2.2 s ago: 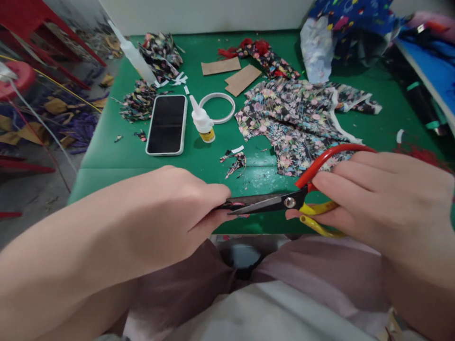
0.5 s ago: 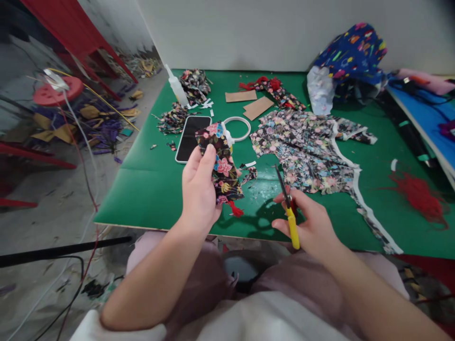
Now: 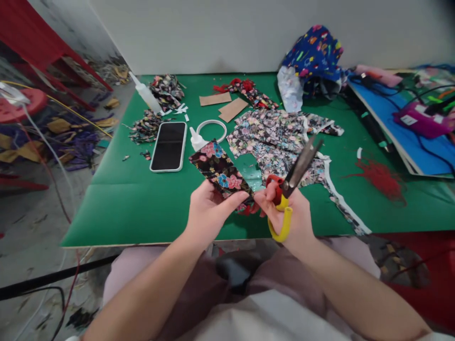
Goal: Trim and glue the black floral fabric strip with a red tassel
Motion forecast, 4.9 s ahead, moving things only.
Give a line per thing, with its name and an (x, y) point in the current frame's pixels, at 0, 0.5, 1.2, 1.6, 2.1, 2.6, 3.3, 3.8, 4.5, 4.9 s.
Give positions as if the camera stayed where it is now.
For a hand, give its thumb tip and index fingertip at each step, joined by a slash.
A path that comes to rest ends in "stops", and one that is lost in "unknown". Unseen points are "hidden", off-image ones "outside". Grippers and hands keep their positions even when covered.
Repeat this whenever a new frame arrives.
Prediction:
black floral fabric strip with red tassel: (222, 176) (185, 175) (177, 174) (177, 173) (195, 178) (227, 192) (230, 196) (231, 195) (222, 184) (220, 186)
scissors with red and yellow handles: (286, 189) (265, 196) (253, 194) (252, 193) (275, 184) (261, 193) (260, 193) (268, 192) (278, 179) (281, 168)
left hand: (245, 194)/(234, 183) (217, 178)/(205, 170) (204, 180)/(199, 162) (203, 178)/(201, 163) (213, 182)/(219, 171) (243, 202)/(234, 225) (248, 209)/(247, 222) (252, 210)/(257, 216) (233, 192)/(234, 189) (203, 172)/(237, 180)
right hand: (253, 192)/(268, 198) (251, 216)/(273, 196) (255, 207)/(265, 196) (257, 207)/(264, 194) (259, 199)/(275, 197) (256, 210)/(266, 192) (259, 210)/(266, 194) (265, 200)/(268, 198) (267, 192)/(267, 187) (283, 182)/(289, 177)

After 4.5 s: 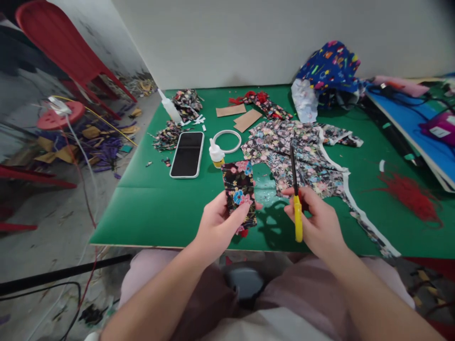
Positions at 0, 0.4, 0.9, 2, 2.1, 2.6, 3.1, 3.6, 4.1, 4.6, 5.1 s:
black floral fabric strip with red tassel: (240, 193) (238, 195) (237, 188) (232, 204) (233, 205) (233, 213) (234, 214) (233, 213) (233, 212) (235, 210) (186, 180)
scissors with red and yellow handles: (296, 191) (295, 180) (291, 181) (280, 221) (281, 222) (280, 231) (280, 232) (279, 232) (279, 231) (280, 229) (306, 179)
left hand: (251, 203)/(251, 199) (223, 181)/(253, 190) (223, 182)/(251, 189) (248, 215)/(239, 206) (248, 217)/(240, 209) (244, 220)/(246, 218) (246, 222)/(250, 219) (241, 217)/(248, 219) (243, 217)/(248, 217) (252, 223)/(245, 219) (172, 166)/(202, 161)
right hand: (284, 204)/(284, 198) (299, 193)/(305, 188) (299, 192)/(303, 189) (274, 246)/(284, 217) (274, 248)/(285, 218) (274, 248)/(286, 226) (273, 253)/(283, 228) (273, 247)/(285, 228) (272, 246)/(284, 230) (272, 245)/(286, 230) (310, 193)/(316, 182)

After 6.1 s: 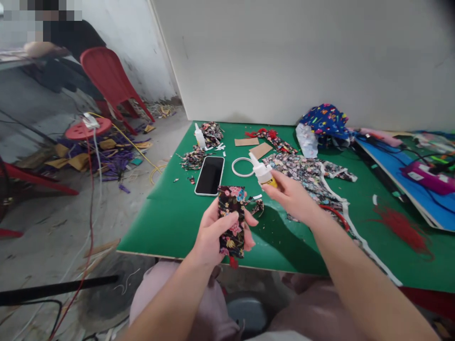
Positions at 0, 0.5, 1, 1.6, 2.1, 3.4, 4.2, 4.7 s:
black floral fabric strip with red tassel: (232, 221) (261, 225) (265, 237) (260, 235) (239, 228) (301, 283) (307, 288) (307, 288)
glue bottle with yellow label: (264, 174) (352, 198) (318, 190) (319, 186) (343, 189) (379, 204) (361, 206) (358, 206)
left hand: (238, 211)/(243, 197) (266, 203)/(267, 214) (276, 210)/(272, 202) (271, 212)/(266, 206) (246, 203)/(242, 194) (312, 236)/(314, 231) (316, 248)/(322, 240) (317, 248)/(324, 240)
right hand: (263, 185)/(260, 177) (359, 178)/(345, 187) (306, 195)/(301, 181) (304, 190)/(304, 183) (318, 189)/(317, 175) (435, 180)/(368, 201) (411, 173)/(349, 199) (396, 170)/(350, 200)

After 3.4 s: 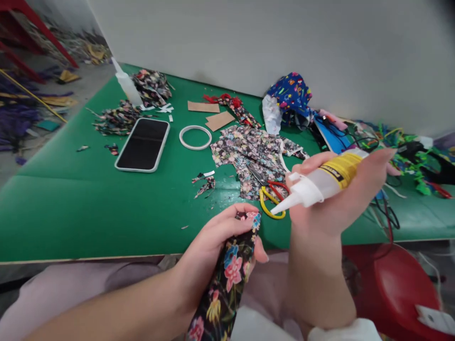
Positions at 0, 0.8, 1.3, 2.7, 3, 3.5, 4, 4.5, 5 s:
black floral fabric strip with red tassel: (229, 279) (230, 291) (230, 292) (216, 252) (216, 252) (147, 191) (132, 182) (136, 191) (189, 215)
glue bottle with yellow label: (326, 179) (307, 182) (305, 183) (263, 165) (270, 168) (279, 171) (284, 173) (284, 174) (292, 180)
left hand: (253, 220)/(256, 213) (253, 235)/(260, 225) (254, 235)/(262, 225) (238, 205)/(241, 195) (237, 204)/(241, 195) (171, 163)/(173, 130) (164, 152)/(144, 139) (173, 160)/(158, 138) (206, 177)/(215, 155)
right hand: (388, 147)/(316, 175) (367, 138)/(296, 174) (350, 137)/(297, 175) (261, 156)/(260, 153) (256, 162)/(261, 158) (274, 151)/(267, 157) (277, 157)/(273, 166) (280, 156)/(273, 164) (342, 144)/(277, 167)

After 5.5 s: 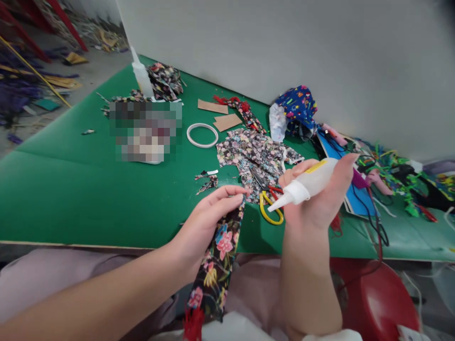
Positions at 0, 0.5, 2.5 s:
black floral fabric strip with red tassel: (219, 258) (228, 283) (220, 257)
glue bottle with yellow label: (308, 183) (303, 182) (352, 175)
left hand: (246, 198)/(248, 197) (254, 217)/(255, 215) (245, 201)/(243, 199)
right hand: (358, 150)/(304, 175) (350, 149)/(303, 174) (323, 163)/(323, 165)

